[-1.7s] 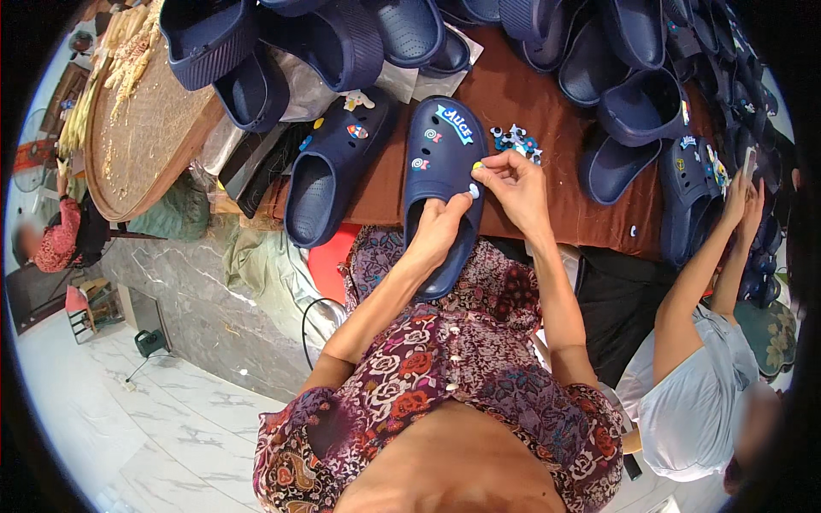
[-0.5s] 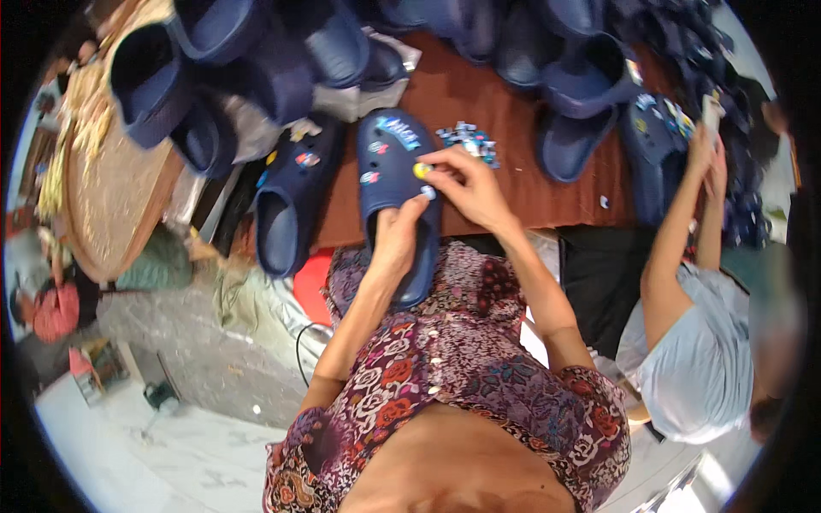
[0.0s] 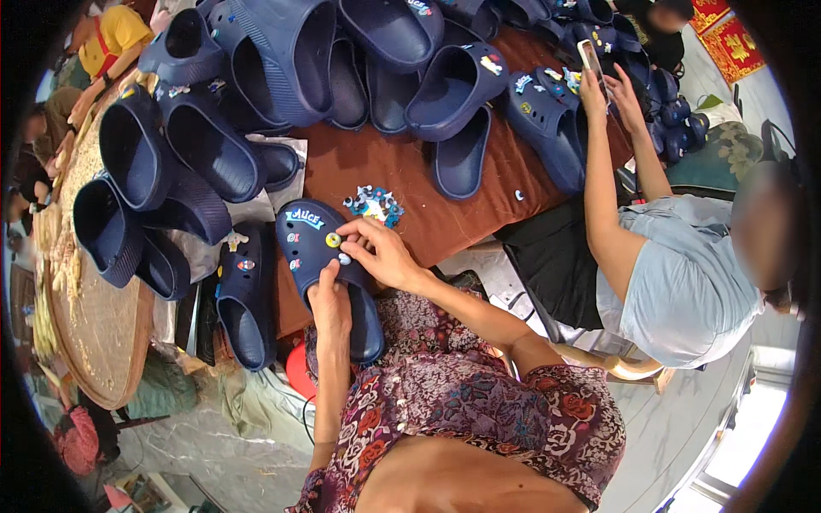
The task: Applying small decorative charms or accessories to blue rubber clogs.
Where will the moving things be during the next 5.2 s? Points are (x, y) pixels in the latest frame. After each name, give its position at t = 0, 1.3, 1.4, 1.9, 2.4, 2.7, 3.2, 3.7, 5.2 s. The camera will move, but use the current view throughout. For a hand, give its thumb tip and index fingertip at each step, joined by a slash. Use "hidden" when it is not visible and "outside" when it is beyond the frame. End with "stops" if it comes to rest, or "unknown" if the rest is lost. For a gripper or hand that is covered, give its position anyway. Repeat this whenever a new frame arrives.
round yellow charm: (332, 240) (342, 241) (343, 244) (347, 254) (344, 250) (347, 252) (349, 254) (351, 255) hidden
blue flower charm: hidden (397, 221) (401, 224) (400, 230) (398, 229) (398, 232) (396, 229) (385, 231) (318, 256)
left hand: (331, 260)/(333, 248) (300, 268)/(315, 242) unknown
right hand: (345, 247)/(343, 234) (408, 228)/(406, 211) (412, 227)/(412, 218) (416, 231)/(414, 223) (403, 232)/(401, 223) (404, 229)/(399, 222) (403, 213)/(400, 207) (389, 226)/(389, 219) (333, 251)/(325, 246)

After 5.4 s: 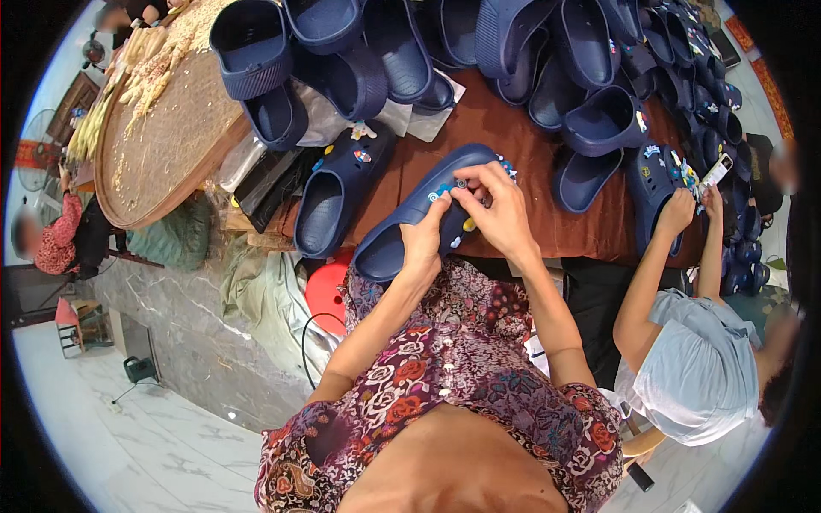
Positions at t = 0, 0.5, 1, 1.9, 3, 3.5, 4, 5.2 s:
navy clog with Alice banner charm: (423, 208) (430, 213) (423, 212) (417, 215) (409, 185) (405, 190) (404, 192) (376, 178)
navy clog with white puppy charm: (340, 187) (340, 187) (340, 187) (340, 187) (340, 187) (340, 187) (333, 191) (326, 224)
round yellow charm: (470, 224) (466, 224) (458, 218) (465, 217) (440, 171) (441, 170) (440, 172) (396, 188)
blue flower charm: (445, 187) (453, 183) (448, 178) (435, 185) (406, 149) (407, 146) (405, 149) (373, 154)
left hand: (445, 197)/(442, 191) (433, 192)/(438, 186) (419, 187)/(428, 185) (422, 189)/(437, 187) (398, 155)/(411, 152) (345, 212)/(340, 199) (343, 188)/(346, 184) (278, 250)/(292, 236)
right hand: (458, 192)/(459, 177) (446, 191)/(456, 153) (436, 189)/(430, 169) (444, 191)/(439, 173) (499, 208)/(502, 190) (416, 231)/(443, 182) (417, 234)/(445, 188) (394, 198)/(435, 156)

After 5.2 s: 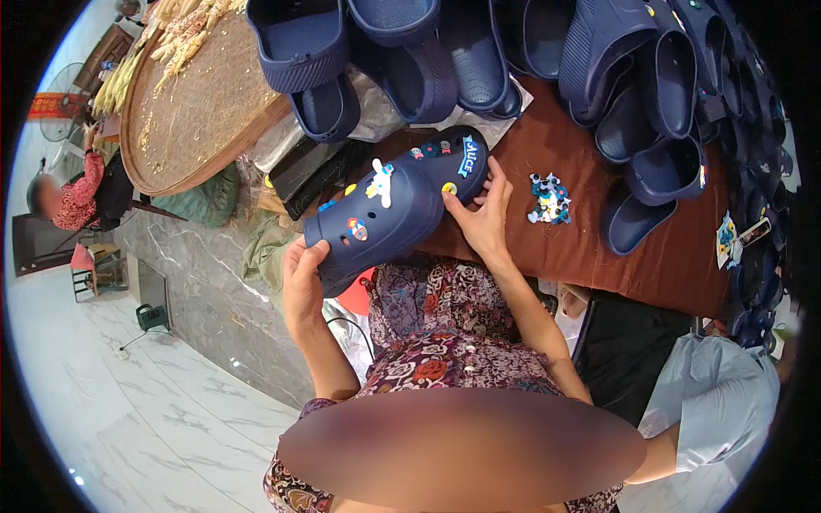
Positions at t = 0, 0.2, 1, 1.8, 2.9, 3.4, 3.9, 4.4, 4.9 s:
navy clog with Alice banner charm: (430, 177) (431, 173) (393, 149) (381, 184) stops
navy clog with white puppy charm: (375, 221) (376, 222) (376, 221) (462, 224) (469, 222) (470, 222) (471, 224) (465, 229) (466, 233)
round yellow charm: (449, 190) (449, 188) hidden (418, 172) stops
blue flower charm: (430, 150) (429, 149) (396, 136) stops
pale blue bow charm: hidden hidden hidden hidden (557, 178) (506, 197) (507, 203) (508, 212) (510, 217)
left hand: (322, 242)/(337, 227) (324, 243)/(338, 229) (332, 261)/(337, 223) (475, 245)/(473, 227) (474, 219)/(479, 189) (473, 216)/(485, 190) (475, 222)/(486, 195) (481, 234)/(485, 223) (483, 238)/(490, 221)
right hand: (443, 197)/(491, 160) (441, 202)/(489, 167) (421, 198)/(443, 153) (572, 197)/(570, 186) (560, 182)/(564, 178) (512, 208)/(517, 200) (510, 210)/(517, 197) (510, 218)/(525, 176) (511, 222)/(525, 181)

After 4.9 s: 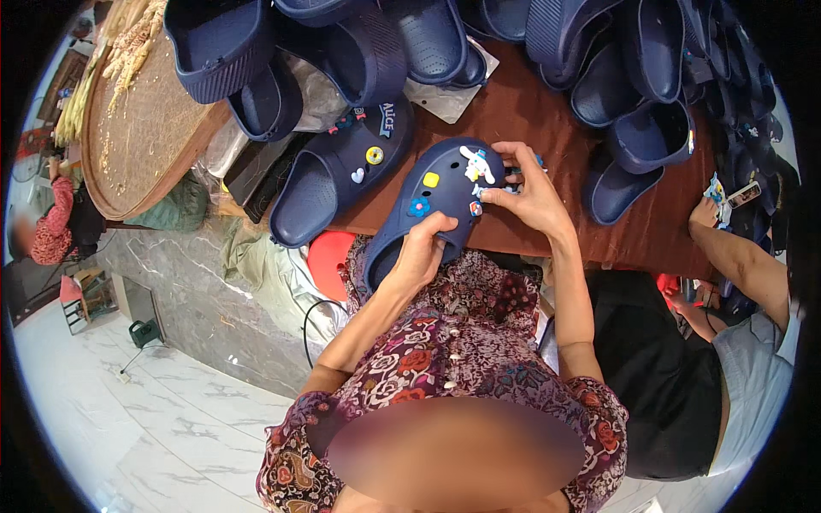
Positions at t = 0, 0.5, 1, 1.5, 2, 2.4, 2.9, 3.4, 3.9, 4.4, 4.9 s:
navy clog with white puppy charm: (435, 212) (441, 202) (431, 195) (433, 202) stops
pale blue bow charm: (480, 191) (483, 183) (482, 170) stops
pale blue bow charm: hidden hidden hidden hidden hidden hidden hidden hidden (528, 148) (492, 143) (451, 138)
black device with small screen: hidden hidden (255, 162) (255, 162) (258, 161) (263, 158) (257, 164) (256, 168) (255, 169) (247, 182) (257, 169)
left hand: (453, 217)/(459, 197) (443, 188)/(454, 170) (439, 183)/(457, 172) (272, 162)/(240, 142) (277, 165)/(245, 142) (282, 165)/(251, 142) (285, 178)/(246, 150) (284, 186)/(245, 154) (283, 187)/(243, 153) (273, 201)/(236, 168) (278, 190)/(245, 155)
right hand: (481, 196)/(493, 151) (492, 169)/(498, 140) (489, 149)/(486, 128) (493, 149)/(490, 127) (543, 162)/(543, 148) (540, 165)/(540, 151) (520, 162)/(519, 146) (526, 162)/(526, 153) (534, 149)/(531, 140) (498, 147)/(493, 138) (455, 138)/(455, 130)

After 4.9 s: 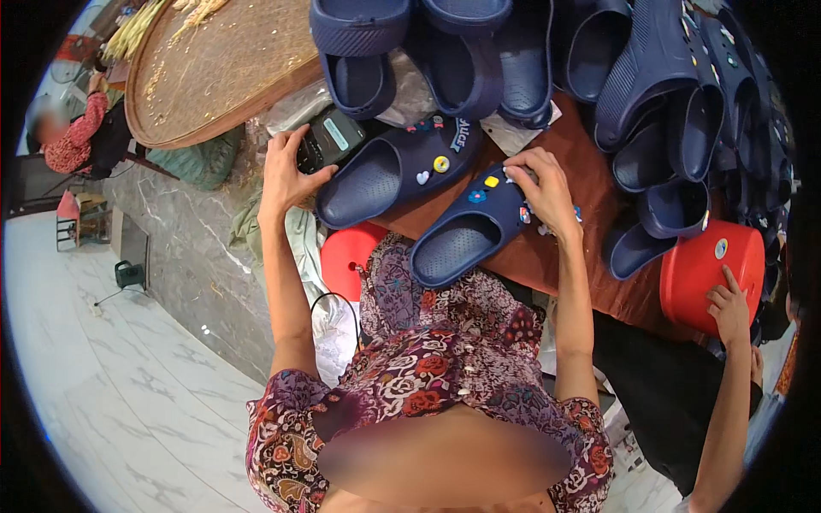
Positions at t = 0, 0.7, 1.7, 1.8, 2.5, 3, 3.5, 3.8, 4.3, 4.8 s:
pale blue heart charm: hidden hidden hidden hidden hidden hidden hidden hidden (540, 231) (518, 229)
left hand: (329, 170)/(307, 125) (336, 145)/(316, 106) (492, 198)/(505, 181) (493, 207)/(507, 182) (493, 205)/(507, 183) (484, 195)/(499, 187) (488, 217)/(495, 214) (487, 216)/(495, 217) (486, 213)/(487, 224) (486, 213)/(483, 229)
right hand: (511, 171)/(511, 164) (521, 163)/(520, 161) (515, 173)/(514, 164) (512, 175)/(512, 160) (531, 165)/(526, 160) (543, 180)/(532, 159) (573, 186)/(567, 176) (567, 224)/(567, 216) (538, 238)/(546, 227) (514, 236)/(521, 222)

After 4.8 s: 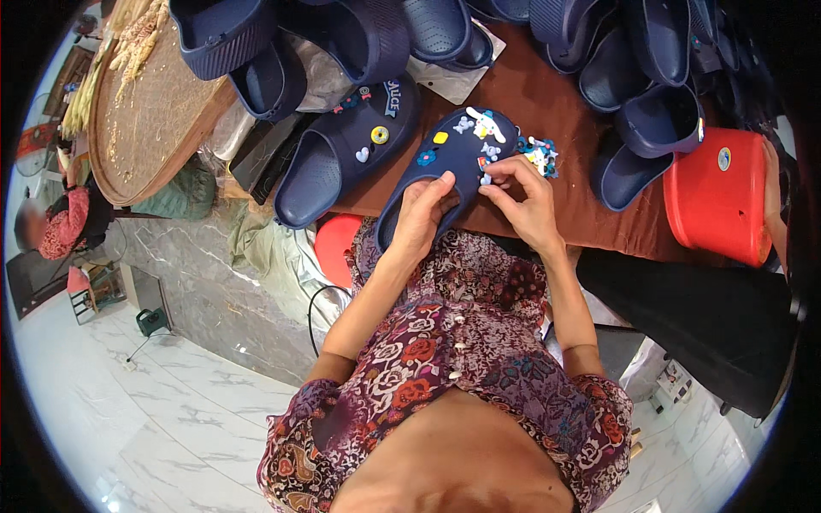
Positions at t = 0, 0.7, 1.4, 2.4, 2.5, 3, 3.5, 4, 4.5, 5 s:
pale blue bow charm: (491, 150) (490, 151) (492, 152) (491, 163) (492, 163) (498, 170) hidden hidden hidden hidden
pale blue bow charm: (463, 124) (463, 124) (464, 125) (467, 133) (468, 133) (480, 140) (488, 142) (491, 143) (494, 145) hidden
pale blue heart charm: (486, 180) (481, 178) (482, 179) (480, 193) (481, 195) (488, 199) hidden hidden hidden hidden
round blue and white charm: hidden hidden hidden (526, 174) (526, 174) (515, 170) (472, 170) (474, 171) (464, 175) (462, 177)
left hand: (444, 171)/(447, 190) (445, 174)/(451, 190) (448, 178)/(461, 186) (417, 166)/(432, 158) (418, 166)/(432, 158) (440, 176)/(437, 168) (455, 176)/(448, 162) (458, 173)/(449, 159) (465, 184)/(457, 165) (465, 189)/(457, 170)
right hand: (484, 188)/(487, 172) (484, 189)/(484, 174) (485, 189)/(486, 168) (523, 182)/(536, 172) (524, 182)/(534, 172) (522, 173)/(520, 165) (479, 173)/(478, 163) (480, 172)/(478, 162) (471, 175)/(469, 164) (469, 173)/(475, 167)

